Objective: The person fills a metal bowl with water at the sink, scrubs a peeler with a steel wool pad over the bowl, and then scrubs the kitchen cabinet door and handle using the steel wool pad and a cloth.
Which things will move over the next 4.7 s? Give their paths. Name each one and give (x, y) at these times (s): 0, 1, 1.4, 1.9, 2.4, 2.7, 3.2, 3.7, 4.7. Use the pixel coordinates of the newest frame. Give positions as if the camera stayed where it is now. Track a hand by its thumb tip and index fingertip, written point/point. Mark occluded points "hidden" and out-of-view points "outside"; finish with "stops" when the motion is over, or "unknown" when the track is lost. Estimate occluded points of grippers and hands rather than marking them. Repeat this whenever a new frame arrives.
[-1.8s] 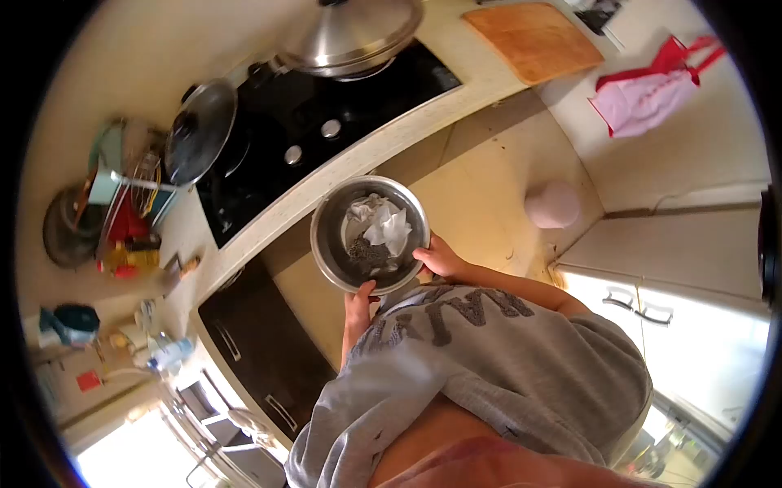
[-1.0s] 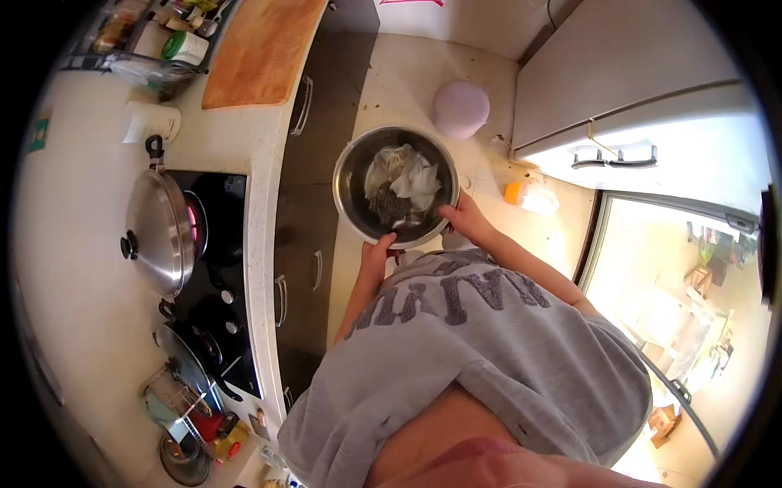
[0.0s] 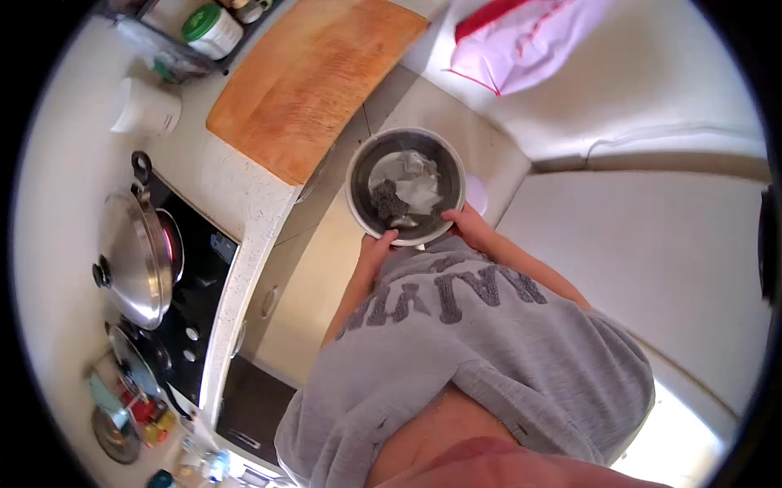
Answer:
round metal bowl: (406, 187) (402, 188) (402, 189) (407, 208) (367, 144) (363, 52) (362, 20) stops
left hand: (395, 232)/(394, 227) (426, 209)/(428, 209) (426, 214)/(426, 213) (438, 234)/(438, 233) (423, 214)/(404, 206) (410, 224)/(399, 216) (429, 293)/(430, 295) (428, 292)/(430, 291) (435, 327)/(436, 328)
right hand: (446, 215)/(443, 204) (427, 167)/(423, 166) (423, 171)/(419, 170) (436, 180)/(427, 180) (426, 116)/(418, 117) (416, 49)/(416, 45) (405, 27)/(402, 27) (405, 17)/(398, 36) (399, 66)/(395, 76)

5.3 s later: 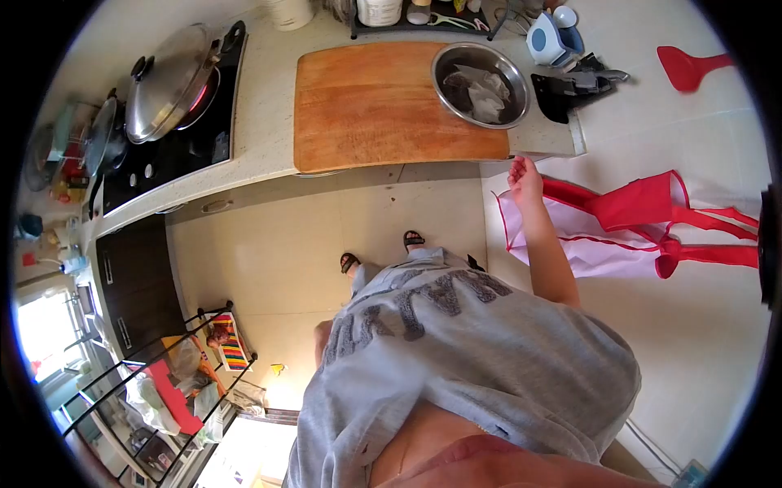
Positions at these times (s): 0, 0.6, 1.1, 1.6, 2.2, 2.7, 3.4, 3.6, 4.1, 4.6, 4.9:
white cloth: (484, 93) (484, 93) (484, 93) (484, 93) (484, 93) (484, 93) (484, 93) (484, 93) (499, 67) stops
pale green peeler: (453, 22) (453, 22) (453, 22) (453, 22) (449, 20) (470, 5) (447, 42) (416, 49) (447, 55) (473, 57) (471, 57)
left hand: (331, 321)/(331, 321) (314, 305)/(313, 303) (296, 296)/(298, 297) (303, 284)/(306, 284) (392, 255)/(392, 255) (401, 162)/(399, 160) (437, 29)/(448, 25) (413, 37)/(422, 32) (441, 42)/(451, 40) (477, 50)/(486, 51) (478, 54)/(486, 54)
right hand: (525, 157)/(518, 158) (513, 174)/(507, 175) (512, 176)/(506, 176) (543, 136)/(543, 135) (472, 21)/(471, 17) (489, 2)/(490, 4) (500, 45)/(495, 50) (498, 65)/(496, 65) (503, 63)/(499, 63) (497, 70)/(496, 63) (488, 57)/(491, 54)

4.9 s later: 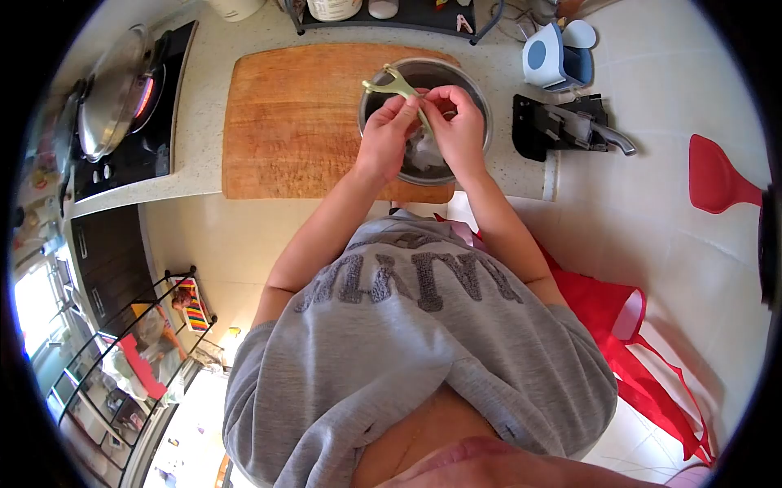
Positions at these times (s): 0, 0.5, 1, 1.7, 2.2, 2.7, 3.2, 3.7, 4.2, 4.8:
white cloth: (424, 145) (424, 148) (427, 150) (419, 154) (409, 159) (407, 155) (417, 163) (427, 171) (419, 152) (413, 124)
pale green peeler: (407, 95) (406, 98) (411, 104) (400, 113) (392, 113) (391, 119) (389, 105) (410, 108) (409, 101) (421, 106)
left hand: (410, 100)/(425, 96) (402, 97)/(419, 92) (405, 105)/(422, 100) (396, 110)/(413, 105) (386, 107)/(404, 103) (394, 113)/(406, 106) (417, 137)/(407, 141) (421, 146)/(409, 149) (416, 142)/(406, 147) (419, 143)/(408, 154)
right hand: (425, 103)/(430, 99) (421, 112)/(421, 104) (424, 114)/(422, 114) (417, 132)/(412, 117) (413, 128)/(408, 122) (417, 132)/(414, 124) (420, 113)/(416, 111) (422, 130)/(426, 128) (415, 128)/(411, 121) (424, 114)/(415, 111)

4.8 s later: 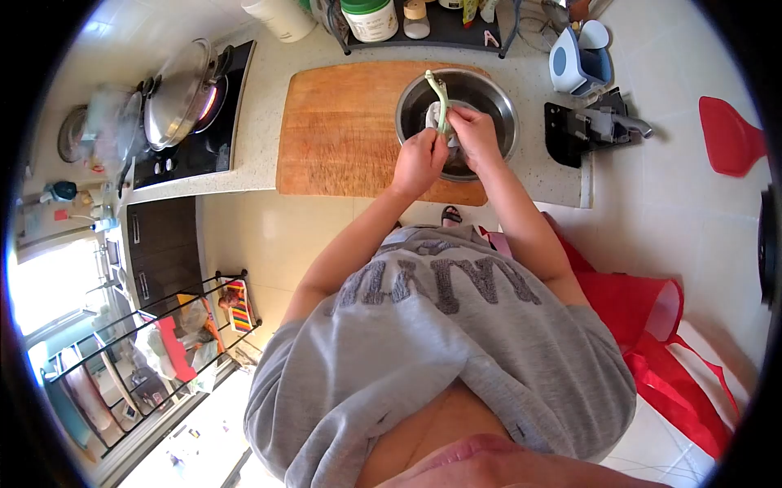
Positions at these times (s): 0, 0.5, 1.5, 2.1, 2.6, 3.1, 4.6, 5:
white cloth: (440, 123) (442, 115) (454, 137) (464, 126) (468, 108) (462, 105) (451, 99) (443, 113)
pale green peeler: (440, 101) (433, 85) (442, 80) (454, 123) (459, 127) (448, 117) (454, 128) (449, 129)
left hand: (442, 136)/(434, 147) (444, 125)/(434, 138) (446, 118)/(438, 128) (444, 111)/(439, 112) (454, 106)/(450, 109) (446, 104)/(448, 115) (448, 120)/(454, 129) (441, 125)/(447, 127)
right hand: (447, 112)/(441, 111) (444, 113)/(439, 112) (456, 120)/(451, 117) (475, 109)/(472, 100) (486, 85)/(479, 81) (484, 87)/(478, 83) (454, 91)/(455, 87) (448, 98)/(452, 102)

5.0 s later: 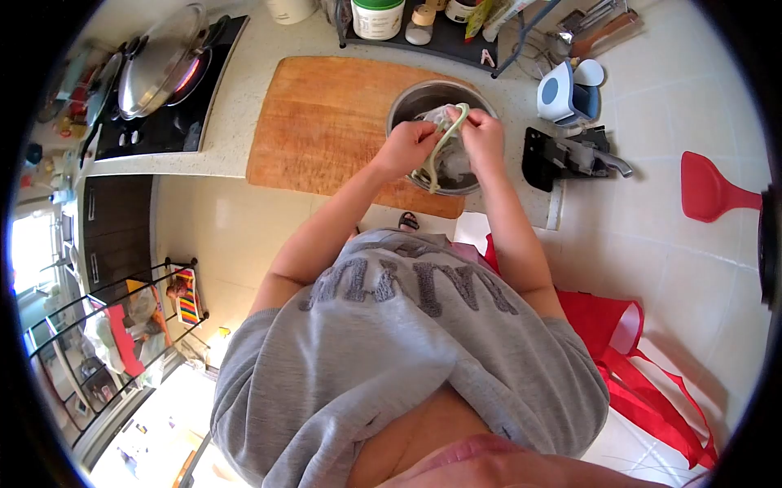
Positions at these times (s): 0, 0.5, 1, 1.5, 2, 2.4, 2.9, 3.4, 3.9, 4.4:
white cloth: (442, 126) (439, 131) (451, 149) (453, 158) stops
steel wool pad: hidden hidden (422, 134) (454, 120) (460, 131) (466, 113) (472, 110) (477, 109) (458, 119) (455, 105)
pale green peeler: (445, 143) (443, 153) (409, 137) (431, 127) (444, 130) (453, 129) (453, 125) (458, 127) (448, 118) (450, 141)
left hand: (438, 137)/(442, 140) (434, 147)/(439, 149) (405, 132)/(414, 131) (423, 127)/(431, 124) (435, 131)/(442, 133) (443, 127)/(443, 131) (441, 124)/(451, 118) (447, 126)/(457, 121) (431, 121)/(443, 120) (435, 139)/(451, 147)
right hand: (449, 113)/(451, 117) (444, 121)/(446, 122) (436, 132)/(440, 119) (462, 119)/(468, 110) (457, 121)/(454, 113) (462, 107)/(467, 104) (461, 104)/(469, 105) (466, 101)/(477, 100) (455, 113)/(461, 104) (461, 101)/(474, 95)

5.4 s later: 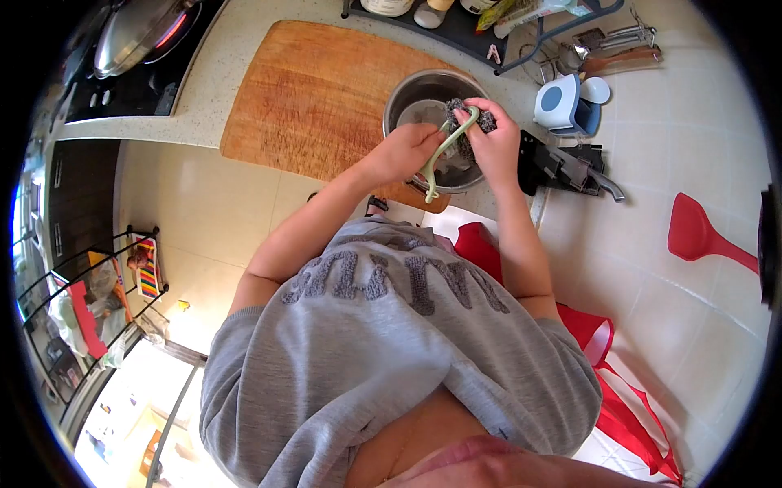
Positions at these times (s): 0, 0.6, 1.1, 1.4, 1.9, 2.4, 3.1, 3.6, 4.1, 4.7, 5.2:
steel wool pad: (469, 124) (469, 123) (466, 122) (465, 128) (457, 143) (461, 138) (466, 138) (473, 141) (481, 145) (496, 145) (474, 154)
pale green peeler: (447, 146) (447, 134) (455, 128) (445, 127) (447, 147) (443, 148) (449, 147) (453, 143) (464, 145) (476, 139) (461, 143)
left hand: (443, 135)/(436, 153) (442, 125)/(447, 143) (450, 119)/(452, 138) (443, 117)/(442, 138) (445, 131)/(440, 150) (446, 138)/(451, 151) (454, 130)/(457, 152) (449, 130)/(459, 142) (465, 133)/(461, 148) (463, 133)/(471, 146) (450, 136)/(451, 153)
right hand: (460, 114)/(469, 104) (458, 109)/(465, 97) (471, 102)/(475, 79) (460, 109)/(471, 97) (460, 112)/(458, 113) (472, 120)/(473, 101) (468, 105)/(458, 100) (477, 113)/(475, 94) (477, 115)/(466, 105) (488, 118)/(488, 108) (469, 126)/(471, 115)

